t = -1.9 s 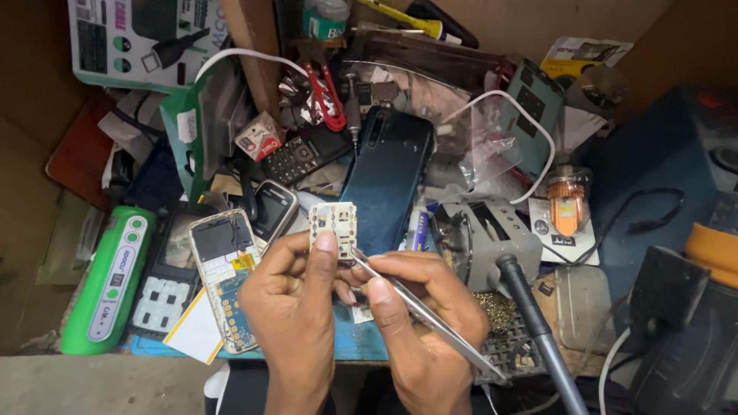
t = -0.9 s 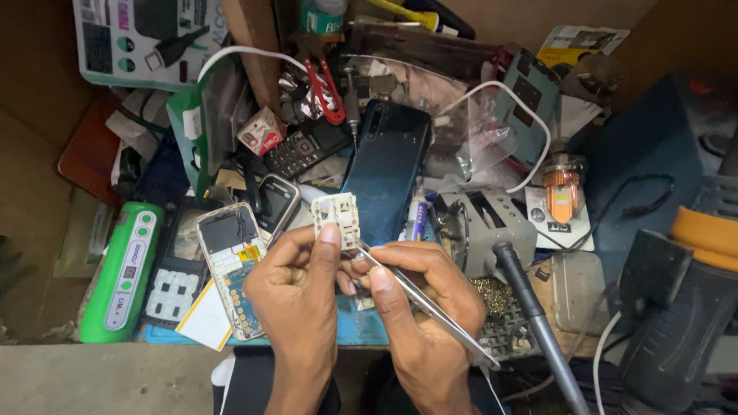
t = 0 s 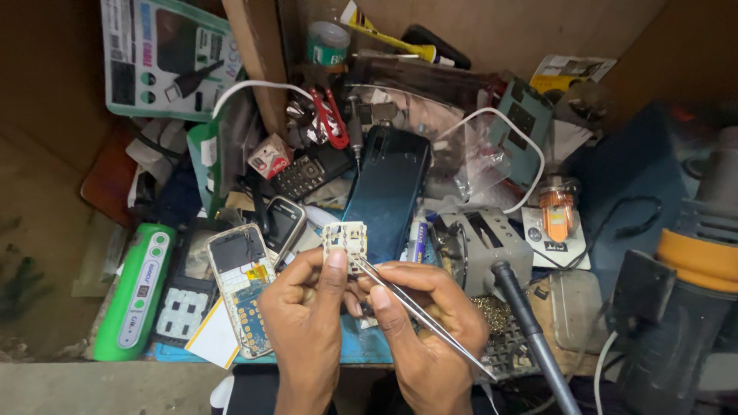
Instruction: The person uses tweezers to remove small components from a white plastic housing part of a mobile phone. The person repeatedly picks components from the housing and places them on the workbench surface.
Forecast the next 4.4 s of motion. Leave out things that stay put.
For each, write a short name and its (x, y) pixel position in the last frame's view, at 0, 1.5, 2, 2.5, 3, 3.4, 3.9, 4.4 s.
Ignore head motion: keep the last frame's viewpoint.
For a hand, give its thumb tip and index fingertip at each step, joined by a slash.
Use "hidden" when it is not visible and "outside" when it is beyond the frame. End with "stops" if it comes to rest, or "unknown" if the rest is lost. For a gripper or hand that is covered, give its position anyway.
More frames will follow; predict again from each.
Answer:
white plastic phone housing part: (345, 247) (345, 250) (326, 247) (338, 253) (341, 255) (292, 243) (268, 241) (276, 242)
metal tweezers: (426, 319) (428, 313) (430, 314) (426, 317) (426, 313) (425, 314) (387, 328) (373, 327)
left hand: (341, 255)/(355, 259) (340, 258)/(356, 272) (320, 257)/(337, 262) (332, 263)/(348, 271) (334, 264)/(350, 272) (285, 255)/(303, 261) (262, 255)/(282, 259) (255, 261)/(283, 261)
right hand: (377, 292)/(386, 272) (379, 290)/(384, 277) (383, 291)/(386, 279) (375, 295)/(383, 280) (381, 295)/(387, 283) (382, 298)/(385, 286) (345, 321)/(346, 305) (336, 321)/(341, 306)

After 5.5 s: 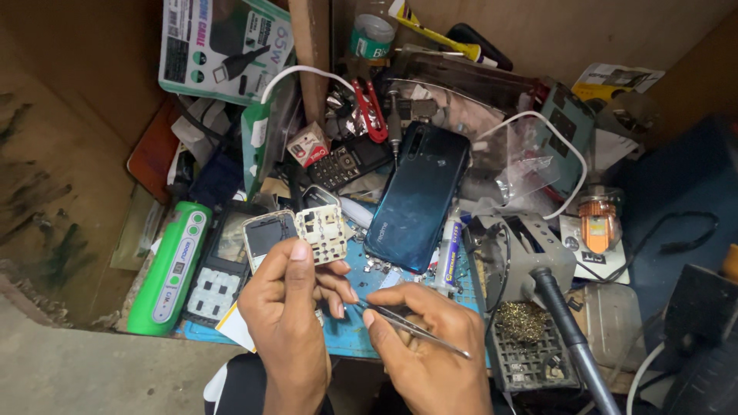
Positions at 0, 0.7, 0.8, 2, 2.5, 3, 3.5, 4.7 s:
white plastic phone housing part: (322, 234) (321, 234) (319, 235) (309, 235) (309, 236) (311, 236) (311, 239) (352, 245)
metal tweezers: (413, 329) (416, 334) (418, 334) (437, 320) (419, 323) (417, 316) (418, 319) (441, 311)
left hand: (299, 247)/(327, 252) (297, 247)/(325, 253) (295, 247)/(323, 252) (286, 247)/(317, 252) (286, 247)/(317, 253) (288, 248)/(319, 254) (288, 247)/(319, 255) (327, 254)/(354, 265)
right hand: (371, 314)/(374, 301) (375, 318)/(374, 295) (374, 317)/(375, 300) (383, 304)/(385, 303) (375, 309)/(385, 297) (373, 296)/(386, 309) (370, 297)/(389, 311) (413, 288)/(396, 267)

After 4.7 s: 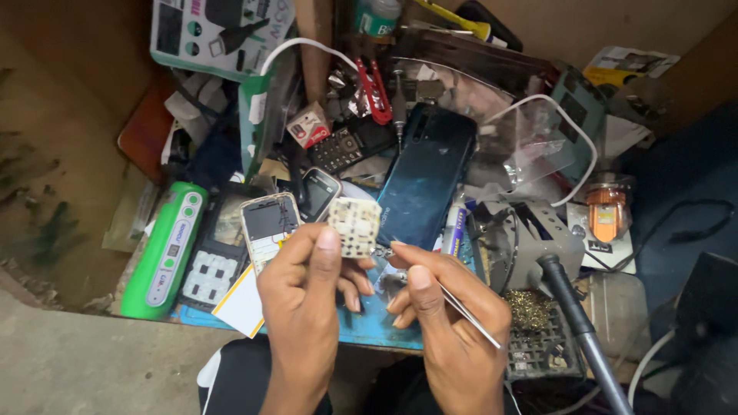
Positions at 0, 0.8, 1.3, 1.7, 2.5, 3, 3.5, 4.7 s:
white plastic phone housing part: (353, 227) (362, 237) (359, 235) (363, 238) (357, 238) (358, 237) (359, 237) (306, 223)
metal tweezers: (444, 294) (466, 300) (458, 310) (459, 308) (463, 317) (461, 316) (461, 316) (455, 313)
left hand: (328, 235)/(355, 247) (353, 242)/(373, 259) (350, 241)/(370, 259) (355, 243)/(375, 256) (363, 248)/(375, 253) (365, 246)/(374, 252) (368, 249)/(377, 252) (316, 231)/(326, 240)
right hand: (416, 271)/(398, 250) (431, 276)/(431, 257) (417, 288)/(428, 264) (418, 284)/(425, 264) (412, 288)/(423, 274) (409, 287)/(421, 274) (411, 287)/(421, 274) (403, 288)/(404, 272)

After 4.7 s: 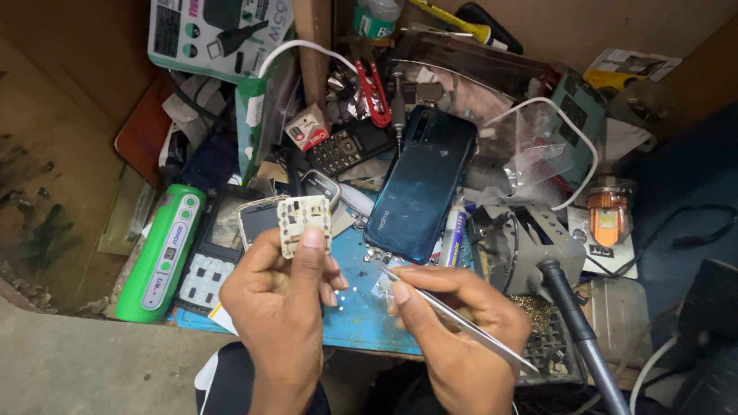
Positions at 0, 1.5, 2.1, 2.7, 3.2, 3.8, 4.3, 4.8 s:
white plastic phone housing part: (304, 225) (318, 228) (370, 244) (390, 250) (357, 237) stops
metal tweezers: (454, 317) (447, 312) (458, 313) (472, 322) (469, 316) stops
left hand: (314, 233)/(324, 243) (329, 235)/(338, 248) (376, 258)/(384, 264) (394, 269)/(401, 270) (361, 250)/(369, 269) stops
right hand: (402, 291)/(403, 275) (395, 288)/(401, 268) (406, 278)/(402, 264) (410, 277)/(405, 272) (420, 284)/(428, 263) (410, 292)/(418, 278) stops

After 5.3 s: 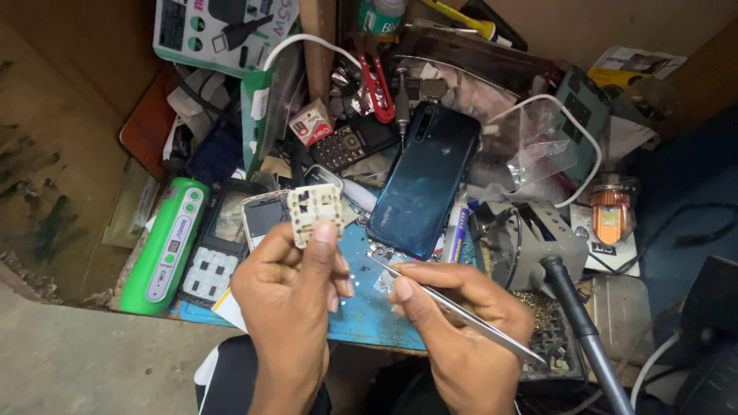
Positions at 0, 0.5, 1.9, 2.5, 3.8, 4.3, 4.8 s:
white plastic phone housing part: (316, 213) (309, 207) (342, 216) (393, 232) (365, 219) stops
metal tweezers: (458, 309) (423, 300) (443, 298) (476, 312) (454, 303) stops
left hand: (327, 229)/(337, 235) (323, 220)/(330, 229) (351, 234)/(359, 237) (383, 248)/(400, 273) (358, 236)/(377, 248) stops
right hand: (405, 287)/(406, 271) (376, 287)/(374, 275) (392, 272)/(390, 254) (411, 267)/(410, 261) (406, 276)/(413, 256) stops

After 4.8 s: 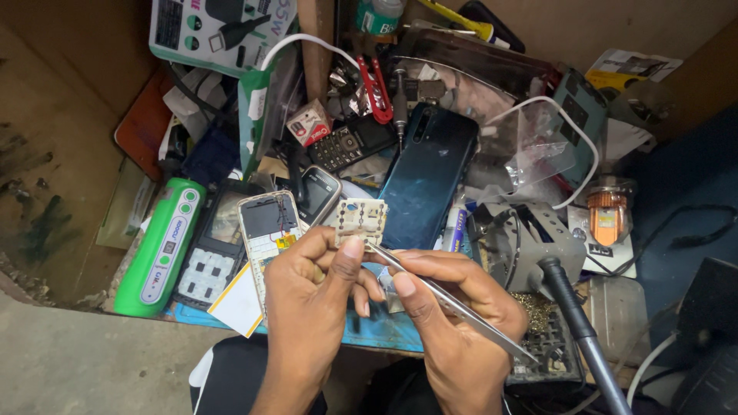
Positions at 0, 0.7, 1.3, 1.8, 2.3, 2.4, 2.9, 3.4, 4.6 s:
white plastic phone housing part: (361, 225) (360, 226) (356, 221) (360, 224) (362, 224) (359, 223) (294, 202) (280, 202) (277, 203)
metal tweezers: (453, 303) (451, 301) (456, 297) (449, 299) (454, 299) (453, 299) (428, 305) (400, 308) (394, 317)
left hand: (356, 238)/(371, 248) (355, 239)/(370, 251) (353, 238)/(368, 255) (355, 239)/(372, 249) (356, 241)/(373, 252) (354, 238)/(372, 250) (300, 224)/(318, 238) (285, 222)/(305, 234) (280, 223)/(302, 242)
right hand: (403, 278)/(409, 261) (400, 278)/(407, 262) (406, 277)/(414, 261) (401, 279)/(410, 261) (405, 277)/(411, 261) (405, 276)/(413, 260) (372, 287)/(370, 281) (356, 293)/(355, 278) (350, 304)/(351, 275)

